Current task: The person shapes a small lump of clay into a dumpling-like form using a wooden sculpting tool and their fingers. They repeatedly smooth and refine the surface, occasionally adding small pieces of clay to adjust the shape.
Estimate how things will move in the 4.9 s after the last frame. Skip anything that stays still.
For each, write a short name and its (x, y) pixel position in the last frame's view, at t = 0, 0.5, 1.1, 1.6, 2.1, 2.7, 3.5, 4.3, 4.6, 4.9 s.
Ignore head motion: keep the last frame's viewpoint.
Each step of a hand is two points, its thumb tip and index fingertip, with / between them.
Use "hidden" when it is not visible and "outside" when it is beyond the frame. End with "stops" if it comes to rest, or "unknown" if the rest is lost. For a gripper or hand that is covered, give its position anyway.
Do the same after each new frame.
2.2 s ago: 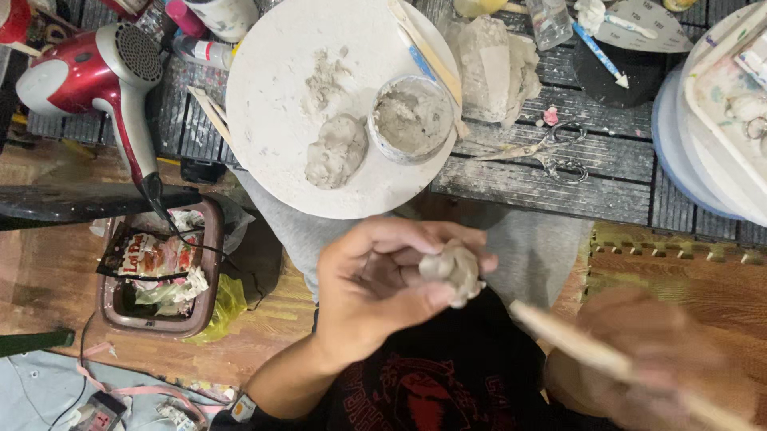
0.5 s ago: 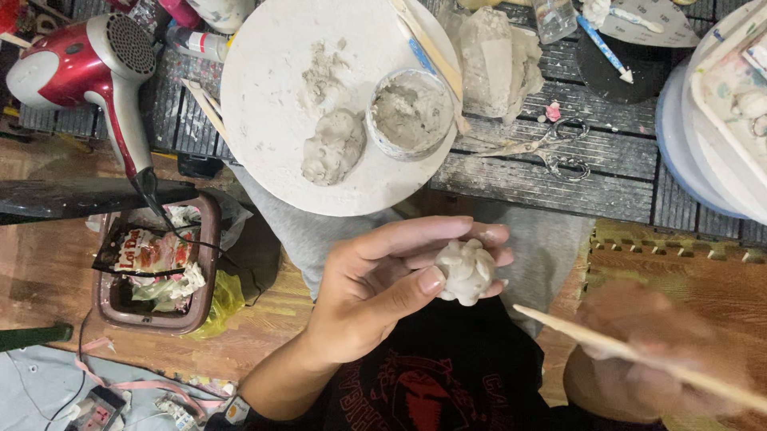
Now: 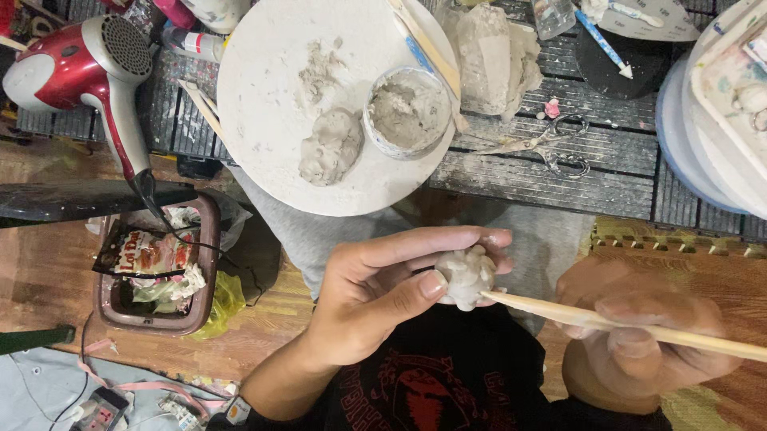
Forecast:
small dumpling-shaped clay figure: (465, 277) (466, 277) (467, 281) (467, 279) (465, 279) (466, 278) (465, 273) (462, 279) (468, 298) (470, 312)
wooden sculpting knife: (626, 327) (623, 311) (620, 292) (618, 293) (629, 286) (629, 294) (620, 303) (594, 298) (602, 308) (609, 318)
left hand: (436, 278)/(467, 238) (437, 281)/(468, 241) (438, 284)/(470, 245) (440, 282)/(470, 240) (437, 280)/(471, 235) (433, 276)/(470, 232) (434, 274)/(468, 228) (438, 307)/(448, 244) (430, 309)/(449, 242) (431, 305)/(468, 238)
right hand: (628, 328)/(633, 300) (628, 314)/(605, 286) (624, 291)/(616, 270) (618, 304)/(594, 290) (641, 275)/(625, 259) (636, 302)/(613, 280) (614, 295)/(599, 281) (604, 301)/(593, 282) (608, 313)/(592, 298) (612, 321)/(601, 297)

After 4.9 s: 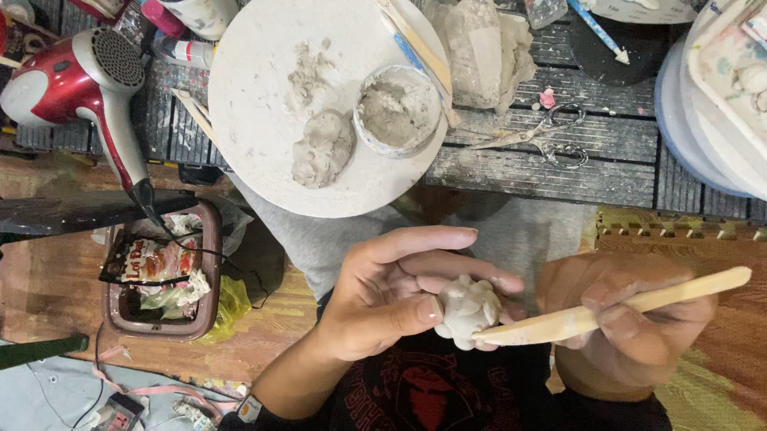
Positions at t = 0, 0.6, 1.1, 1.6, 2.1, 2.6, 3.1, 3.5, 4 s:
small dumpling-shaped clay figure: (467, 310) (459, 295) (458, 296) (458, 296) (457, 285) (446, 220) (448, 228) (450, 233) (450, 235)
wooden sculpting knife: (611, 310) (611, 351) (603, 349) (604, 348) (612, 336) (580, 283) (590, 279) (590, 283) (623, 281)
left hand: (428, 304)/(464, 235) (433, 320)/(438, 239) (433, 319)/(443, 244) (435, 324)/(436, 245) (422, 299)/(430, 218) (418, 228)/(422, 169) (419, 232)/(425, 171) (420, 238)/(428, 174) (418, 233)/(445, 183)
right hand: (615, 313)/(603, 288) (609, 357)/(619, 326) (604, 353)/(608, 327) (617, 357)/(611, 327) (617, 346)/(610, 321) (574, 285)/(572, 265) (584, 281)/(590, 262) (586, 284)/(592, 264) (624, 280)/(625, 258)

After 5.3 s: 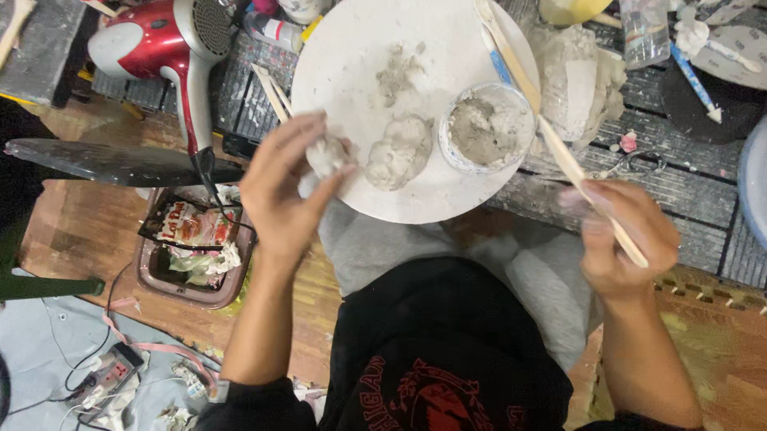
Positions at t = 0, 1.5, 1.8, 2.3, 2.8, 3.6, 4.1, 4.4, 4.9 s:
small dumpling-shaped clay figure: (328, 157) (342, 167) (343, 164) (346, 168) (352, 169) (335, 127) (342, 127) (344, 131) (331, 129)
wooden sculpting knife: (592, 192) (475, 195) stops
left hand: (348, 170)/(323, 125) (360, 195)/(346, 147) (360, 188)/(352, 137) (363, 195)/(355, 146) (369, 194)/(360, 146) (359, 147)/(341, 105) (363, 155)/(351, 103) (364, 156)/(354, 100) (374, 171)/(354, 119)
right hand: (592, 216)/(587, 194) (492, 223)/(498, 213) (552, 223)/(538, 221) (600, 226)/(572, 239) (624, 237)/(620, 241) (442, 174)/(451, 163) (441, 172)/(446, 154) (442, 173)/(444, 148) (433, 154)/(444, 141)

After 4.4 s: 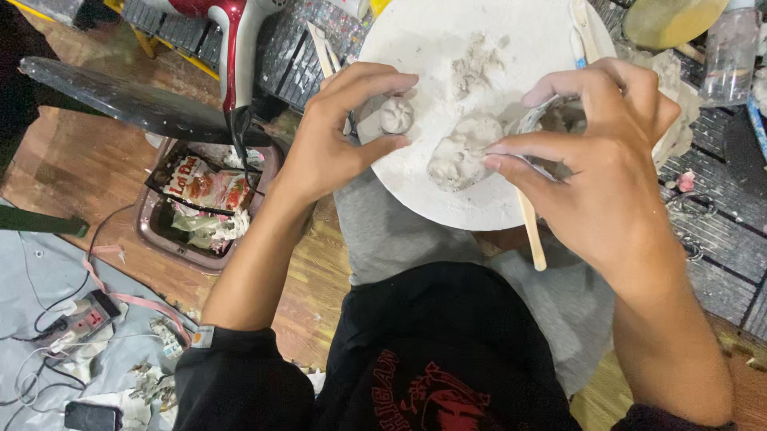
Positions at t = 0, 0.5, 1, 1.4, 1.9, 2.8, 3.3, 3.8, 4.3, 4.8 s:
tiny pinch of clay: hidden (486, 144) (508, 137) (508, 141) (509, 152) (452, 148) (448, 141) (499, 194) (552, 249) (546, 274)
left hand: (405, 145)/(412, 84) (423, 163)/(419, 105) (500, 156)/(505, 130) (498, 152)/(496, 143) (499, 165)/(497, 155) (435, 154)/(435, 147) (431, 156)/(436, 131) (486, 187)/(498, 174) (531, 228)/(543, 233) (538, 267)/(533, 268)
right hand: (491, 178)/(499, 153) (485, 157)/(499, 145) (518, 141)/(527, 131) (517, 146)/(526, 133) (514, 165)/(526, 142) (479, 149)/(490, 138) (462, 150)/(471, 143) (528, 211)/(553, 194) (544, 255)/(594, 245) (555, 300)/(582, 282)

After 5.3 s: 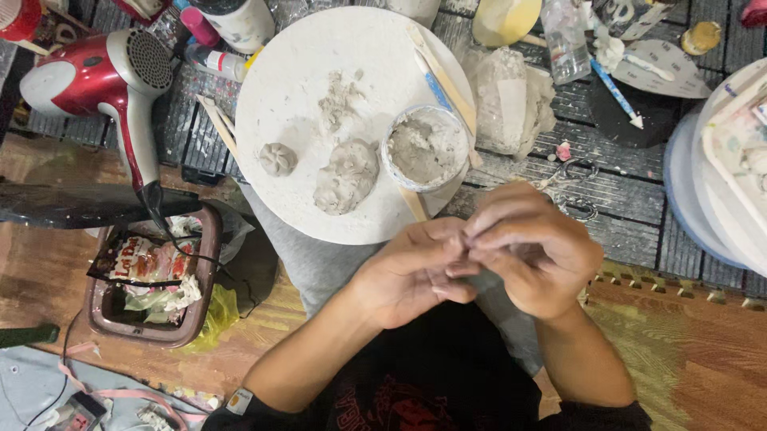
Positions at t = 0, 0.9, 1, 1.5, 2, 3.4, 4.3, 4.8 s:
tiny pinch of clay: (465, 244) (457, 253) (457, 254) (463, 246) (474, 247) (466, 270) (471, 299) (472, 296)
left hand: (449, 242)/(468, 245) (442, 250)/(460, 244) (444, 249)/(460, 247) (454, 258)/(465, 238) (461, 260)/(463, 248) (457, 279)/(454, 260) (462, 309)/(458, 288) (465, 303)/(460, 290)
right hand: (474, 250)/(483, 241) (450, 276)/(489, 243) (449, 266)/(487, 236) (464, 255)/(508, 200) (468, 264)/(520, 214) (460, 317)/(498, 240) (474, 337)/(498, 275) (471, 334)/(495, 271)

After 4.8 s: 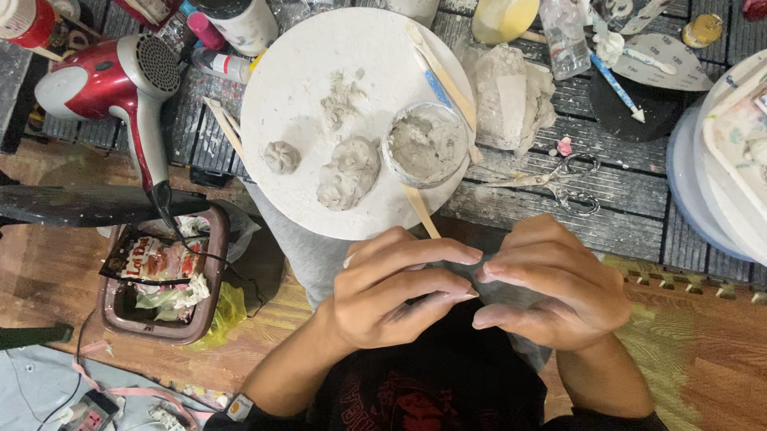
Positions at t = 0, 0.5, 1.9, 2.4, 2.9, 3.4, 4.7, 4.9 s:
small dumpling-shaped clay figure: (282, 157) (282, 157) (282, 157) (282, 157) (289, 193) (399, 270) (407, 268) (407, 262)
tiny pinch of clay: (473, 290) (473, 282) (441, 278) (450, 270) (458, 277) (437, 304) (437, 294) hidden
left hand: (467, 297)/(461, 284) (469, 289)/(462, 276) (431, 279)/(442, 269) (304, 190)/(274, 120) (309, 223)/(288, 156) (393, 306)/(404, 232) (414, 306)/(406, 241) (415, 299)/(407, 237)
right hand: (473, 328)/(496, 265) (470, 318)/(492, 261) (445, 286)/(452, 275) (448, 266)/(463, 249) (455, 276)/(471, 250) (427, 306)/(453, 282) (462, 313)/(450, 292) (441, 299)/(435, 272)

